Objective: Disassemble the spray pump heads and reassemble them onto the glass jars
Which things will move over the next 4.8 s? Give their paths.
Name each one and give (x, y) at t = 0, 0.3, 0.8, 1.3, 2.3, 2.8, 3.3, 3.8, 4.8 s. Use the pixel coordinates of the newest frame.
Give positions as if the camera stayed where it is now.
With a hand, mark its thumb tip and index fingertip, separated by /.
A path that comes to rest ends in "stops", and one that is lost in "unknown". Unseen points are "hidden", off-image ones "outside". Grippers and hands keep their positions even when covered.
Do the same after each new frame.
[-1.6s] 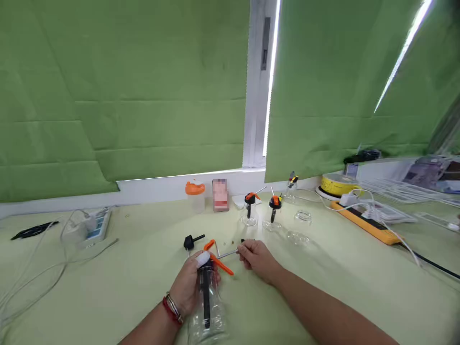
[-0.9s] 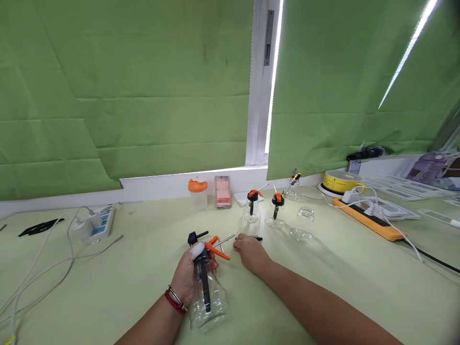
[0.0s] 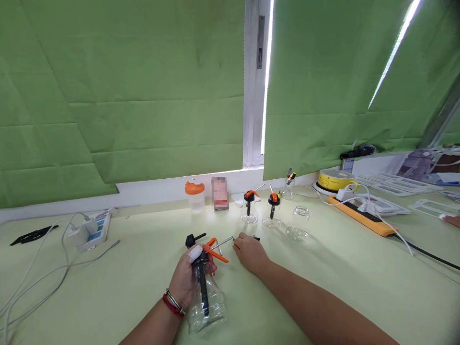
clear glass jar: (206, 300) (209, 289) (225, 274) (232, 267) (235, 264) (239, 253) (290, 242) (294, 232) (293, 231)
black pump head with metal spout: (199, 258) (197, 254) (200, 256) (206, 263) (207, 265) (199, 260) (202, 259) (206, 262) (224, 264)
orange trigger lever: (213, 251) (209, 246) (207, 239) (212, 241) (212, 242) (201, 236) (201, 235) (209, 240) (227, 289)
black pump tube: (204, 293) (206, 285) (223, 268) (227, 264) (230, 262) (220, 251) (225, 251) (230, 256) (241, 264)
left hand: (204, 247)/(209, 248) (200, 243)/(206, 246) (205, 243)/(205, 243) (211, 244)/(213, 257) (211, 246)/(211, 261) (203, 243)/(203, 263) (201, 243)/(206, 257) (205, 246)/(210, 260) (235, 273)/(231, 260)
right hand: (236, 245)/(237, 251) (234, 248)/(237, 258) (236, 263)/(233, 267) (246, 287)/(232, 258) (245, 275)/(242, 232) (259, 255)/(244, 253) (287, 254)/(295, 233) (289, 241)/(308, 220) (245, 268)/(245, 277)

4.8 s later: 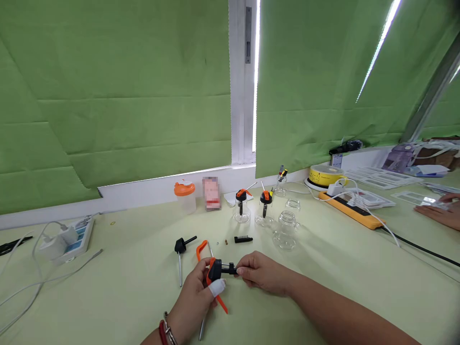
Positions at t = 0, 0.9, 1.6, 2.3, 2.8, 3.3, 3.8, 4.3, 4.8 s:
orange trigger lever: (218, 297) (230, 290) (229, 288) (228, 288) (228, 287) (228, 287) (220, 286) (221, 294) (221, 295)
black pump tube: (233, 268) (234, 261) (233, 259) (233, 258) (234, 258) (234, 257) (236, 256) (250, 242) (251, 238)
left hand: (227, 279)/(223, 265) (229, 271)/(226, 277) (228, 269)/(225, 275) (228, 268)/(226, 272) (228, 267)/(227, 272) (227, 268)/(225, 276) (222, 266)/(220, 274) (227, 274)/(224, 274) (227, 274)/(224, 273)
right hand: (238, 273)/(238, 282) (239, 266)/(230, 261) (237, 264)/(232, 260) (237, 265)/(232, 260) (237, 263)/(231, 258) (238, 262)/(231, 253) (239, 261)/(236, 259) (248, 243)/(248, 246) (250, 234)/(253, 242)

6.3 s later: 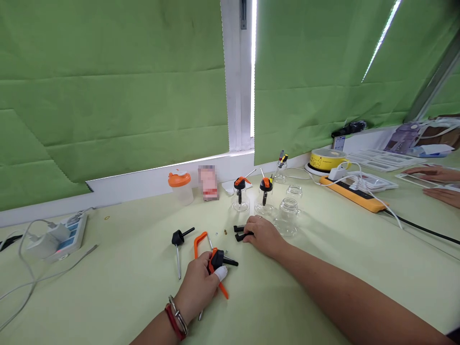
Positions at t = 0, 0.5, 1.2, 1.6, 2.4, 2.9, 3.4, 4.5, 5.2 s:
black pump head with metal spout: (218, 259) (226, 271) (222, 266) (214, 258) (240, 304) (242, 316) (243, 313) (230, 227) (211, 261)
orange trigger lever: (221, 287) (224, 301) (221, 295) (218, 287) (230, 301) (244, 303) (245, 299) (184, 245) (187, 245)
thin metal piston rod: hidden hidden hidden (227, 257) (236, 277) (234, 261) (216, 245) (211, 246) (211, 246)
left hand: (226, 267)/(224, 264) (228, 284)/(221, 281) (226, 277)/(221, 277) (223, 267)/(223, 265) (238, 326)/(230, 316) (236, 332)/(233, 326) (235, 337)/(231, 323) (183, 244)/(182, 238) (218, 275)/(216, 240)
right hand: (244, 238)/(245, 236) (237, 258)/(225, 256) (227, 245)/(217, 238) (228, 265)/(238, 275) (227, 269)/(233, 270) (228, 249)/(234, 249) (220, 255)/(220, 255) (233, 229)/(232, 219) (220, 262)/(209, 249)

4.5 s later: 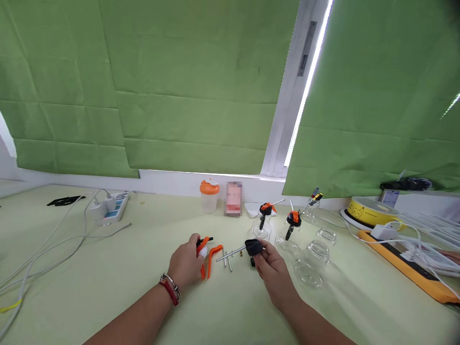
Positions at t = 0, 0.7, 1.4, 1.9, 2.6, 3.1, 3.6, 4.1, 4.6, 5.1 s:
black pump head with metal spout: (253, 247) (230, 275) (175, 235) (178, 240) (178, 241) (177, 245) stops
clear glass jar: (287, 240) (287, 240) (287, 240) (287, 240) (288, 240) (256, 256) (221, 306) (220, 299) (216, 306) (214, 309)
black pump head with orange trigger: (294, 219) (294, 219) (294, 219) (294, 219) (293, 218) (269, 244) (224, 288) (221, 277) (218, 286) (218, 286)
small metal nozzle tip: hidden hidden hidden hidden hidden hidden (256, 258) (256, 271) (250, 268) (251, 276)
left hand: (201, 248)/(201, 241) (230, 291)/(236, 255) (179, 235)/(175, 233) (185, 240)/(180, 241) (185, 238)/(182, 233) (212, 263)/(213, 240) (226, 314)/(238, 270) (223, 286)/(232, 268) (231, 281)/(224, 278) (230, 281)/(225, 279)
right hand: (254, 251)/(253, 241) (236, 279)/(227, 262) (263, 251)/(257, 232) (306, 245)/(302, 232) (287, 221)/(287, 216) (259, 247)/(262, 225) (258, 260)/(258, 281) (254, 256)/(258, 279) (248, 263)/(251, 268) (248, 265)/(251, 272)

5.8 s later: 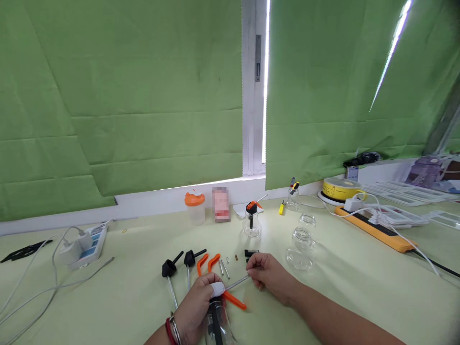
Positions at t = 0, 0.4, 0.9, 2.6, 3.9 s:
clear glass jar: (219, 326) (217, 331) (217, 333) (218, 332) (218, 337)
black pump head with orange trigger: (216, 297) (216, 300) (217, 303) (218, 304) (217, 309)
small metal nozzle tip: (249, 275) (242, 274) (233, 262) hidden hidden
left hand: (226, 289)/(222, 288) (228, 293)/(224, 290) (228, 298)/(225, 294) (227, 299)/(226, 295) (229, 311)/(227, 300)
right hand: (246, 271)/(250, 269) (245, 272)/(245, 279) (236, 265)/(232, 266) (232, 253)/(227, 254) (232, 263)/(231, 266)

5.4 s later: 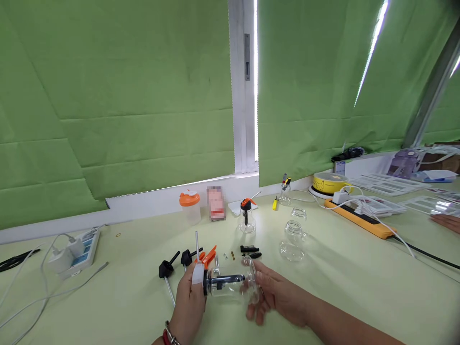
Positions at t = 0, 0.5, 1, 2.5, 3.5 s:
clear glass jar: (236, 282) (238, 285) (237, 286) (307, 249) (306, 246)
black pump head with orange trigger: (204, 282) (206, 284) (206, 282) (202, 278) (222, 272)
left hand: (204, 264)/(213, 269) (208, 267)/(214, 277) (207, 265)/(213, 277) (202, 262)/(208, 274) (227, 298)/(213, 257)
right hand: (254, 277)/(242, 256) (253, 287)/(242, 262) (252, 312)/(242, 266) (306, 268)/(310, 244) (246, 272)/(245, 289)

